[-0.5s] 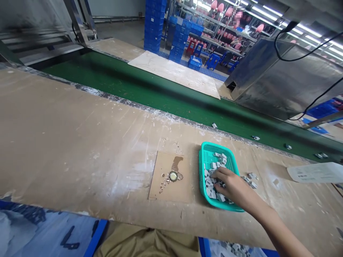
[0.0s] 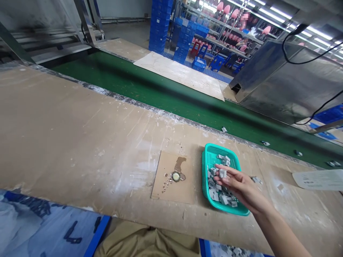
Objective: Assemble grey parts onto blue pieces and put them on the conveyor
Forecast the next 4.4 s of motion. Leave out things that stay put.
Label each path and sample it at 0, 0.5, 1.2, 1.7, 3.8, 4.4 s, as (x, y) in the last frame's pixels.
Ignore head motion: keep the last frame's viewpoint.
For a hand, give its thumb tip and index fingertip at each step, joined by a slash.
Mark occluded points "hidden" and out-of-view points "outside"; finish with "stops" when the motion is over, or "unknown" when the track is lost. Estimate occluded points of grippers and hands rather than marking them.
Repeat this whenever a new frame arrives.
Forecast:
grey plastic part: (222, 173) (190, 173) (171, 180) (174, 188) (221, 131) (221, 131)
blue plastic piece: hidden hidden (147, 221) (171, 195) (219, 130) (219, 130)
grey plastic part: hidden hidden hidden hidden (182, 178) (180, 186)
blue plastic piece: hidden hidden hidden hidden (104, 234) (172, 195)
right hand: (223, 176)/(216, 167) (192, 176)/(189, 168) (182, 181)/(178, 174) (181, 190)/(189, 182) (186, 178)/(180, 172) (182, 189)/(181, 182)

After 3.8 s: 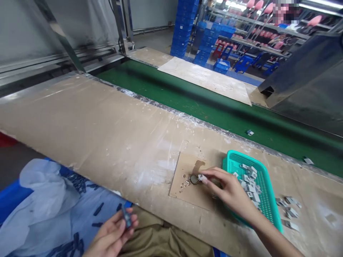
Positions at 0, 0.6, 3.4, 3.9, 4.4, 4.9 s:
grey plastic part: (203, 178) (200, 186) outside stops
blue plastic piece: (126, 217) (185, 196) outside stops
grey plastic part: hidden hidden (246, 131) (229, 162) (205, 204) (198, 199)
left hand: (134, 218)/(135, 209) (183, 200)/(180, 196) unknown
right hand: (206, 181)/(200, 173) (203, 190)/(201, 183) (237, 134)/(234, 131) unknown

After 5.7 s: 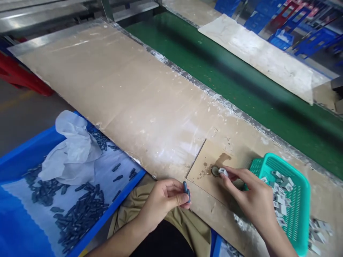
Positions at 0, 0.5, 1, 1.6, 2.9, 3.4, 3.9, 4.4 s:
grey plastic part: (223, 172) (218, 171) (235, 182) (228, 195) (336, 132) stops
blue plastic piece: (186, 191) (189, 191) (206, 189) (219, 191) (331, 129) stops
grey plastic part: hidden hidden hidden hidden hidden (294, 180) (243, 172) (220, 170)
blue plastic piece: hidden hidden hidden hidden hidden hidden (124, 185) (176, 182)
left hand: (193, 197)/(190, 192) (191, 194)/(192, 191) (206, 191)/(207, 189) (220, 192)/(220, 189) unknown
right hand: (225, 176)/(223, 169) (222, 177)/(220, 170) (234, 186)/(232, 178) (230, 201)/(229, 190) (289, 168)/(283, 164) (284, 180)/(275, 172) (234, 175)/(230, 168) (222, 175)/(217, 169)

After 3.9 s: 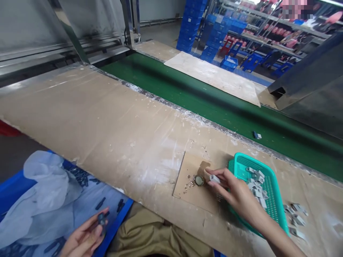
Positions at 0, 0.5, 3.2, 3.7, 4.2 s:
grey plastic part: (214, 178) (198, 181) (255, 143) stops
blue plastic piece: (102, 222) (152, 204) (252, 140) stops
grey plastic part: hidden hidden (253, 179) (199, 183) (202, 193)
blue plastic piece: hidden hidden hidden (118, 239) (163, 218)
left hand: (108, 224)/(109, 211) (154, 206)/(154, 197) unknown
right hand: (213, 182)/(209, 176) (205, 185)/(200, 180) (247, 179)/(249, 174) (206, 184)/(200, 179) (208, 198)/(207, 191)

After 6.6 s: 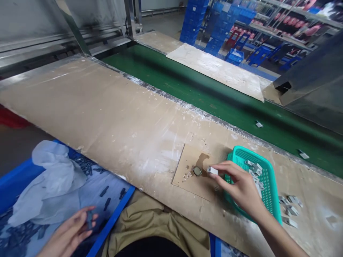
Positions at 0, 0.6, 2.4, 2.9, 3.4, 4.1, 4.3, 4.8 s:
grey plastic part: (213, 171) (204, 176) (262, 123) stops
blue plastic piece: (89, 219) (174, 191) (260, 124) stops
grey plastic part: hidden hidden (259, 166) (252, 165) (207, 171) (198, 190) (191, 199) (188, 195)
blue plastic piece: hidden hidden hidden hidden hidden (174, 185) (185, 186) (189, 189)
left hand: (91, 210)/(94, 209) (175, 193)/(174, 186) unknown
right hand: (213, 175)/(211, 170) (205, 180)/(206, 178) (254, 166)/(252, 163) (250, 167)/(250, 165) (209, 174)/(206, 170) (202, 192)/(205, 188) (193, 207)/(200, 198) (189, 201)/(194, 195)

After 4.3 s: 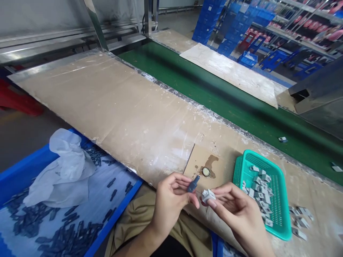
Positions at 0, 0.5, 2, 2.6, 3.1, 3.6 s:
grey plastic part: (208, 196) (204, 192) (290, 133) stops
blue plastic piece: (193, 184) (197, 188) (285, 130) stops
grey plastic part: hidden hidden (255, 166) (244, 167) (211, 169) (212, 173)
blue plastic piece: hidden hidden hidden hidden (122, 199) (158, 196)
left hand: (203, 198)/(189, 183) (201, 199)/(201, 188) unknown
right hand: (206, 204)/(213, 197) (202, 199)/(205, 193) (253, 166)/(249, 162) (248, 167)/(244, 159) (213, 173)/(209, 168) (214, 177)/(217, 171)

